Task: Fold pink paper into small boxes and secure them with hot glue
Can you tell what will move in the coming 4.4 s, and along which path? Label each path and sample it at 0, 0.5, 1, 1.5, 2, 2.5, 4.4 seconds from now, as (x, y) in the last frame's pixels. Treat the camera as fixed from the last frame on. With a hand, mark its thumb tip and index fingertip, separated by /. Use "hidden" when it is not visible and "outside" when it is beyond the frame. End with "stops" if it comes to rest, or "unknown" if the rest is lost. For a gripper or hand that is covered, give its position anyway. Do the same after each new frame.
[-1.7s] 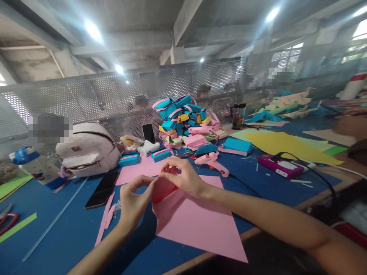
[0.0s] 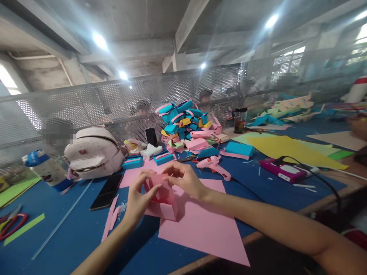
pink paper box: (162, 199) (161, 189) (158, 203) (159, 204) (160, 202) (161, 199) (155, 196)
left hand: (160, 183)/(156, 177) (159, 183)/(161, 186) (154, 180)/(153, 190) (156, 182)/(154, 193) (153, 179)/(151, 190) (150, 177)/(149, 189) unknown
right hand: (162, 179)/(162, 174) (161, 179)/(163, 175) (160, 190)/(156, 180) (161, 186)/(165, 187) (161, 185)/(160, 179) (162, 190)/(156, 179) (164, 180)/(160, 168)

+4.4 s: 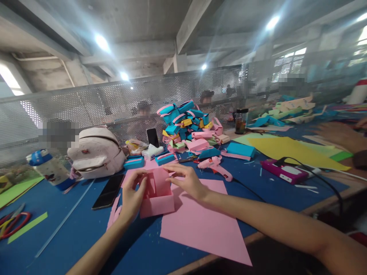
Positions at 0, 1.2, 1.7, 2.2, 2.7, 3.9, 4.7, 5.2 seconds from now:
pink paper box: (157, 196) (161, 200) (162, 198) (163, 198) (163, 195) (164, 189) stops
right hand: (166, 179)/(162, 168) (168, 180)/(167, 178) (168, 177)/(167, 177) (168, 176)/(168, 175) stops

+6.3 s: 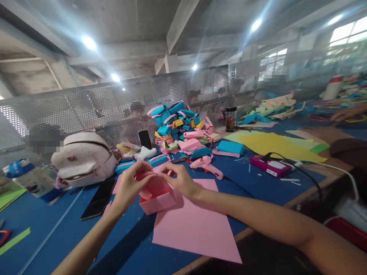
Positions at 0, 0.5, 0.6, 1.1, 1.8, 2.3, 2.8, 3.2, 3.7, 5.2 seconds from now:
pink paper box: (157, 195) (157, 192) (159, 193) (160, 192) (164, 193) (166, 197) (164, 200) (160, 204) (157, 198) (159, 200)
pink hot glue gun: (206, 164) (206, 164) (206, 164) (206, 164) (206, 164) (206, 164) (206, 164) (206, 164) (206, 164) (184, 174)
left hand: (155, 174)/(152, 173) (154, 173)/(153, 177) (155, 173)/(155, 177) (152, 168)/(151, 175) (156, 174)/(156, 185) (162, 177)/(157, 190) (161, 176)/(154, 189) (160, 179)/(156, 187) (158, 181)/(157, 174) (156, 188)/(158, 189)
right hand: (158, 174)/(160, 178) (158, 174)/(160, 178) (158, 174)/(160, 178) (159, 170)/(164, 173) (160, 169)/(161, 171) (160, 169)/(161, 173) (159, 169)/(162, 174) (170, 177)/(167, 178) (217, 165)/(218, 169) (183, 174)/(184, 185)

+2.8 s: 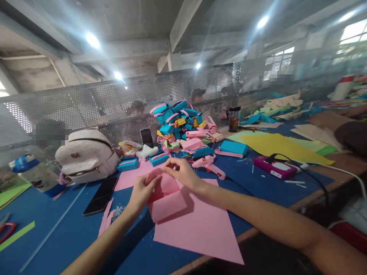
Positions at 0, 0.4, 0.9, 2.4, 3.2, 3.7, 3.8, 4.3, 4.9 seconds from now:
pink hot glue gun: (208, 164) (208, 164) (208, 164) (184, 169) (184, 162) stops
left hand: (163, 175)/(156, 187) (162, 177)/(157, 185) (160, 179)/(159, 172) (158, 186)/(160, 187) (149, 150)/(151, 148) (150, 151)/(147, 149) (149, 151)/(146, 148) (146, 148)/(147, 148) (161, 190)/(160, 185)
right hand: (162, 167)/(165, 172) (172, 176)/(169, 176) (220, 165)/(221, 169) (185, 173)/(186, 183) (184, 167)/(192, 179) (184, 167)/(186, 177) (184, 167)/(186, 177) (184, 168)/(184, 175) (185, 166)/(195, 178)

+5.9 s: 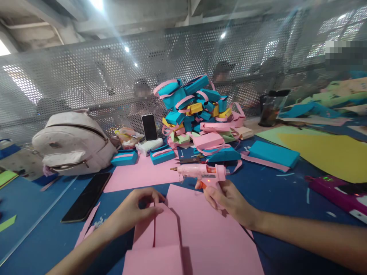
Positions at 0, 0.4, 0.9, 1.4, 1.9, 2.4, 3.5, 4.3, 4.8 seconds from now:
pink paper box: (156, 247) (157, 247) (160, 236) (161, 237) (161, 237) (160, 233) (157, 221) (148, 205) (147, 197)
pink hot glue gun: (209, 175) (208, 177) (209, 189) (209, 192) (209, 192) (210, 191) (210, 190) (208, 187) (211, 189)
left hand: (163, 208)/(158, 209) (164, 207)/(160, 202) (155, 193)/(156, 196) (157, 192)/(158, 196) (156, 193)/(158, 197) (154, 190)/(156, 195) (147, 186)/(150, 190) (139, 189)/(147, 190) (138, 194)/(151, 195)
right hand: (205, 184)/(197, 189) (205, 185)/(199, 192) (211, 200)/(199, 201) (211, 203)/(204, 208) (211, 204)/(205, 209) (211, 203)/(206, 210) (211, 200)/(212, 212) (209, 199)/(211, 212) (212, 202)/(204, 204)

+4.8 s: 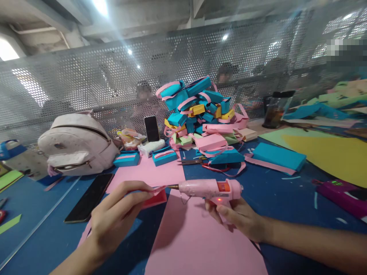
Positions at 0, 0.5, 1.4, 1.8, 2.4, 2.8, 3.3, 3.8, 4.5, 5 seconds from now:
pink paper box: (150, 199) (153, 201) (153, 200) (151, 199) (152, 200) (153, 206) (149, 203) (145, 199) (126, 215) (117, 235)
pink hot glue gun: (215, 192) (215, 194) (214, 194) (213, 191) (213, 191) (212, 191) (213, 189) (212, 191) (218, 177) (237, 183)
left hand: (141, 195)/(154, 197) (145, 195)/(157, 198) (145, 194)/(158, 197) (144, 192)/(153, 195) (144, 194)/(155, 196) (144, 194)/(154, 197) (141, 191)/(149, 194) (137, 184)/(142, 185) (118, 187)/(113, 178) (106, 210)/(100, 201)
right hand: (216, 205)/(207, 207) (216, 209)/(208, 210) (215, 208)/(214, 217) (213, 203)/(211, 211) (214, 204)/(213, 212) (213, 203)/(211, 210) (214, 200)/(211, 211) (215, 205)/(206, 210) (218, 188)/(219, 190) (241, 190)/(245, 178)

